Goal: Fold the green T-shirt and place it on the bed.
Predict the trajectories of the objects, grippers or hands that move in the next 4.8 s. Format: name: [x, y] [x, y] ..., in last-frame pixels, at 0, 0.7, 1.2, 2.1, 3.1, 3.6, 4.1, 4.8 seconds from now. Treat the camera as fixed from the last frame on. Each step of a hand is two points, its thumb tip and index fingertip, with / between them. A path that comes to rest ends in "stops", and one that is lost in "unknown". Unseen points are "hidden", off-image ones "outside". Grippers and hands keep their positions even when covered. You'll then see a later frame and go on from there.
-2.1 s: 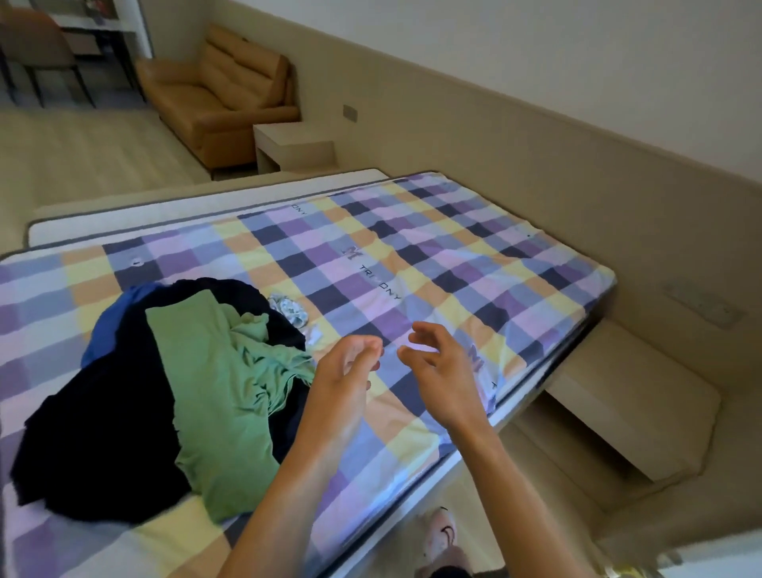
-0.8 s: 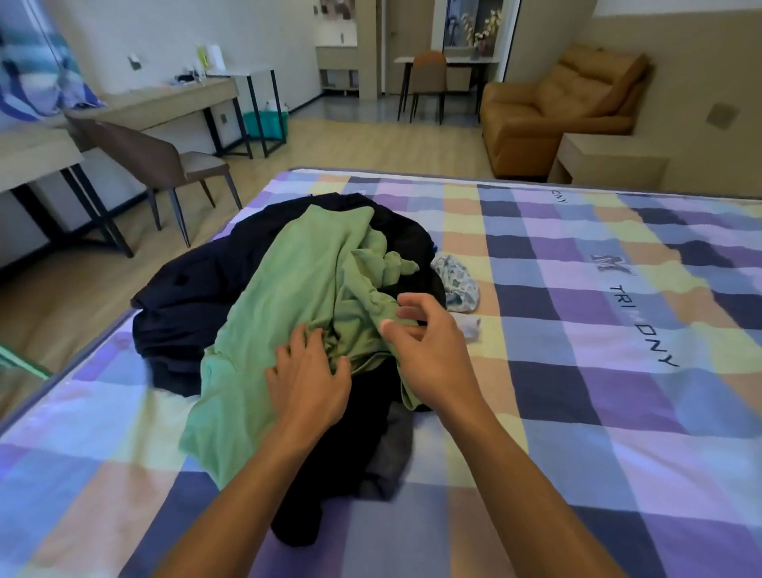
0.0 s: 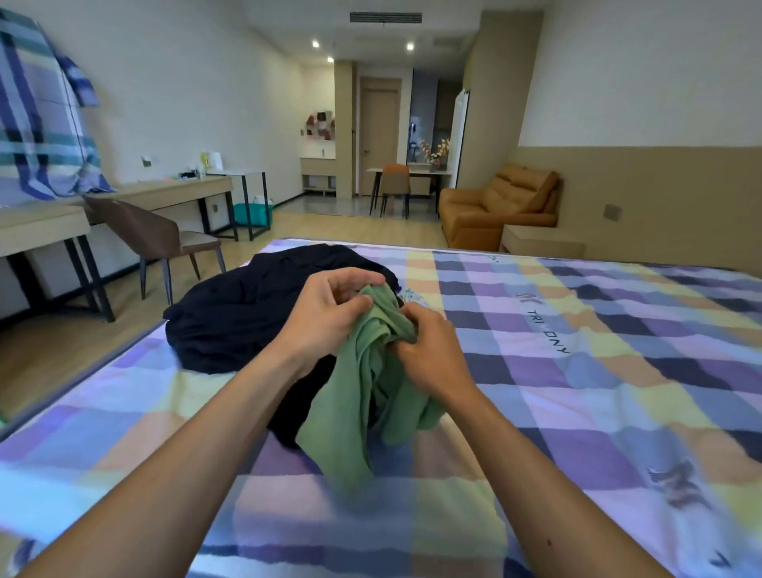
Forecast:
green T-shirt: [367, 375] [440, 359] [471, 337] [444, 343] [513, 219] [490, 404] [476, 384] [477, 391]
left hand: [366, 299]/[382, 283] [417, 305]/[436, 285] [437, 255]/[451, 255] [333, 260]/[352, 266] [392, 122]/[392, 118] [418, 405]/[411, 398] [447, 303]/[452, 273] [424, 391]/[405, 392]
right hand: [393, 343]/[390, 329] [466, 288]/[453, 295] [517, 276]/[513, 284] [604, 283]/[582, 287] [668, 137]/[662, 122] [653, 448]/[641, 449] [546, 329]/[553, 293] [589, 432]/[594, 408]

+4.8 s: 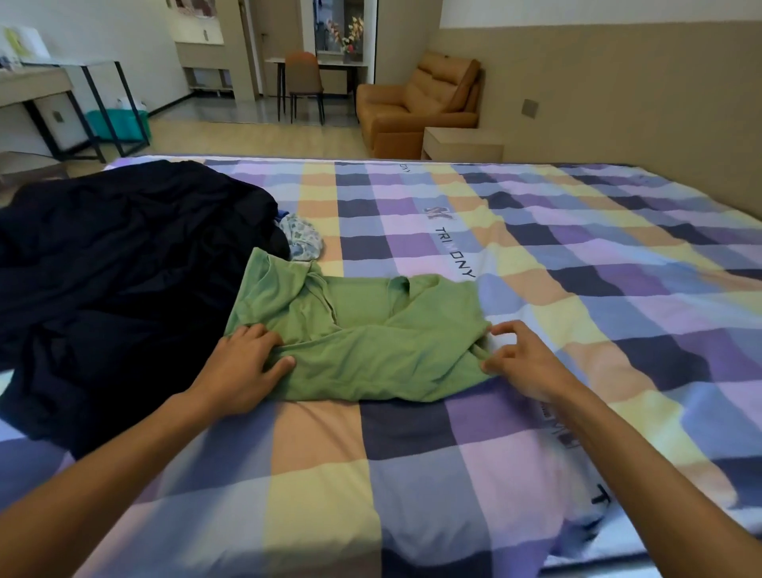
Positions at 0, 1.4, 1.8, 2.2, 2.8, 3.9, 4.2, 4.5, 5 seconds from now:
green T-shirt: [363, 343] [394, 350] [371, 350] [359, 345] [400, 410] [313, 402] [315, 410] [335, 414] [646, 308]
left hand: [294, 357]/[278, 356] [401, 267]/[389, 257] [343, 367]/[338, 344] [298, 396]/[317, 377] [376, 454]/[369, 387] [295, 397]/[280, 358] [283, 406]/[256, 378] [316, 408]/[302, 357] [600, 309]/[578, 257]
right hand: [487, 370]/[493, 342] [485, 308]/[499, 288] [492, 341]/[514, 308] [461, 368]/[482, 322] [516, 407]/[507, 342] [342, 438]/[349, 394] [355, 420]/[365, 384] [373, 420]/[376, 362] [663, 303]/[652, 252]

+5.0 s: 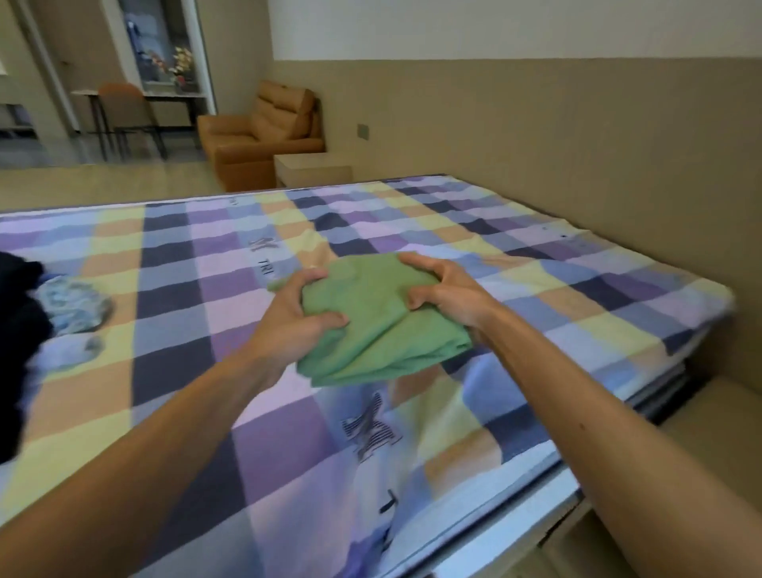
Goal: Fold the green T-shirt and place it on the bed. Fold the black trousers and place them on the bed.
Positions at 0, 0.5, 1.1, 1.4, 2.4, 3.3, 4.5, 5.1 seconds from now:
green T-shirt: [375, 317] [534, 313] [549, 314] [309, 415] stops
black trousers: [18, 358] [18, 358] [18, 358] [18, 358] outside outside outside outside
left hand: [354, 324]/[334, 277] [520, 360]/[485, 339] [504, 354]/[476, 335] [364, 350]/[347, 328] outside outside outside/[17, 486] outside
right hand: [406, 305]/[399, 260] [548, 351]/[541, 325] [502, 337]/[516, 315] [400, 339]/[409, 310] outside outside/[90, 460] outside [118, 514]/[136, 436]

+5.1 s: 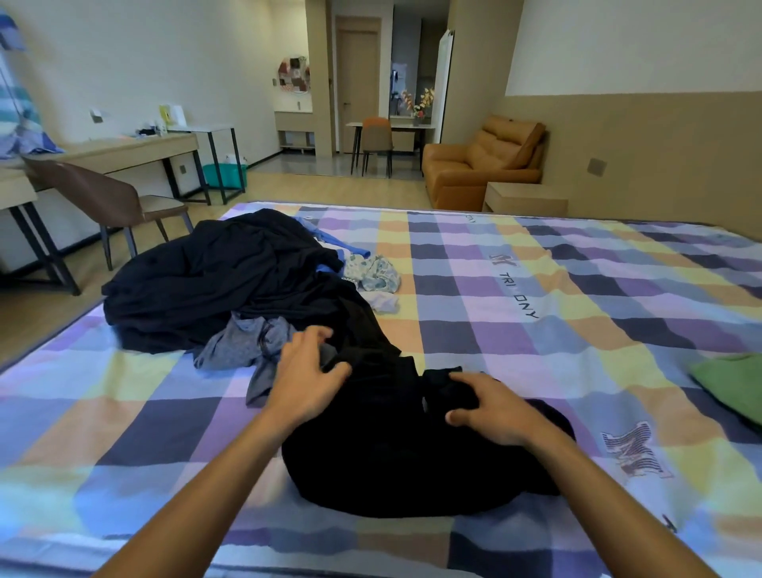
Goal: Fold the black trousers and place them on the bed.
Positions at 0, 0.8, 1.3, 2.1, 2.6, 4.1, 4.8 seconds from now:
black trousers: [399, 441] [416, 381] [437, 382] [429, 111] [403, 296] [549, 198] [446, 295]
left hand: [352, 364]/[333, 341] [379, 255]/[390, 251] [407, 322]/[422, 283] [401, 38]/[385, 51] [372, 247]/[375, 259] [408, 299]/[406, 291] [300, 226]/[320, 196]
right hand: [445, 416]/[449, 371] [440, 308]/[435, 295] [473, 258]/[475, 257] [459, 7]/[467, 11] [435, 246]/[446, 257] outside [610, 347]/[604, 338]

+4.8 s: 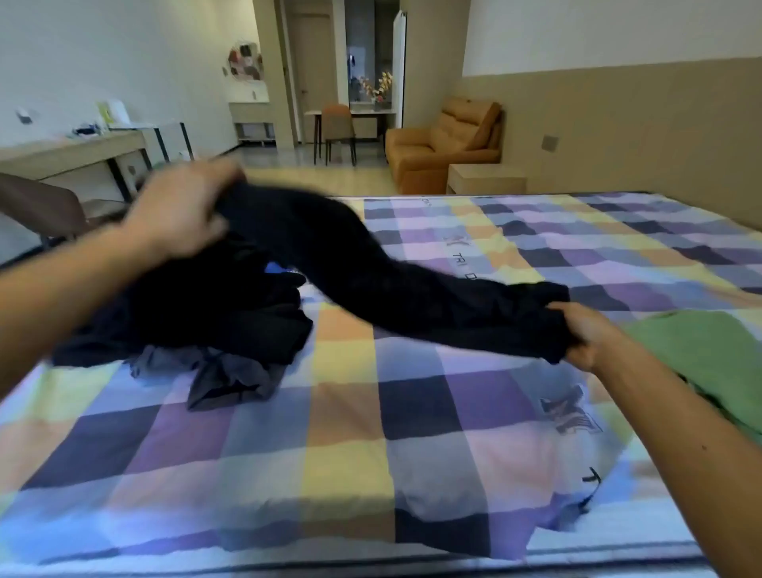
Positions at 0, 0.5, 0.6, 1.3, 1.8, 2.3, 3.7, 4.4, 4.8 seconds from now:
black trousers: [375, 280] [480, 399] [477, 408] [444, 388] [440, 353] [364, 373] [359, 391] [350, 401] [317, 410]
left hand: [219, 220]/[236, 187] [355, 406]/[351, 380] [364, 430]/[365, 389] [230, 311]/[233, 290] [262, 329]/[250, 303] [94, 259]/[100, 280] [95, 437]/[98, 405] [110, 375]/[99, 377] [110, 403]/[111, 405]
right hand: [542, 316]/[536, 308] [666, 361]/[681, 363] [654, 369]/[685, 347] [442, 325]/[449, 336] [371, 384]/[369, 356] [356, 369]/[363, 377] [368, 365]/[372, 379] [367, 381]/[376, 392] [319, 395]/[332, 390]

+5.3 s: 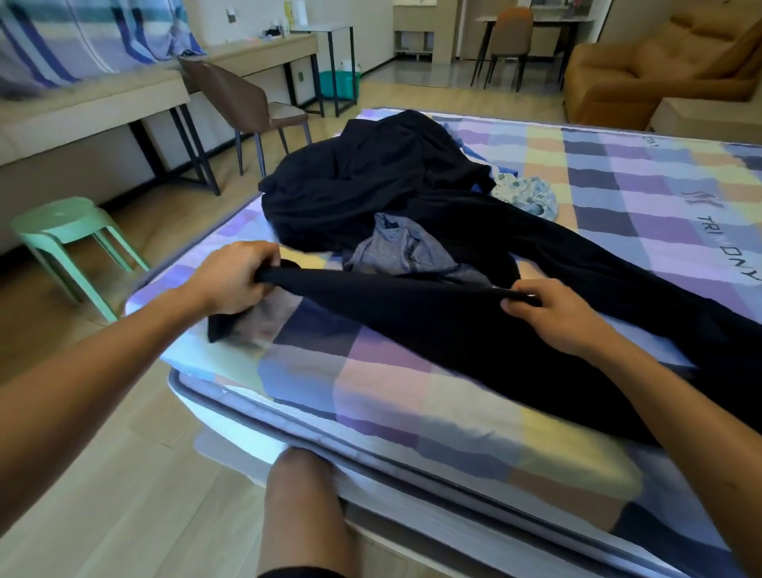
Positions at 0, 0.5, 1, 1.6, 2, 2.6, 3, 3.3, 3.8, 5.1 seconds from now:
black trousers: [500, 340] [452, 328] [463, 311] [547, 345] [569, 340] [606, 381] [602, 380] [605, 383] [593, 371] [504, 341]
left hand: [267, 284]/[269, 276] [190, 226]/[198, 223] [231, 203]/[228, 205] [427, 360]/[432, 338] [418, 295]/[405, 312] [474, 360]/[458, 356] [476, 358]/[459, 354] [485, 273]/[489, 302] [531, 255]/[541, 253] [310, 249]/[326, 248]
right hand: [502, 302]/[515, 318] [498, 296]/[504, 312] [493, 280]/[506, 293] [564, 408]/[556, 387] [602, 382]/[594, 382] [684, 295]/[709, 272] [655, 271]/[660, 272] [608, 382]/[598, 359] [613, 431]/[612, 411] [451, 368]/[448, 359]

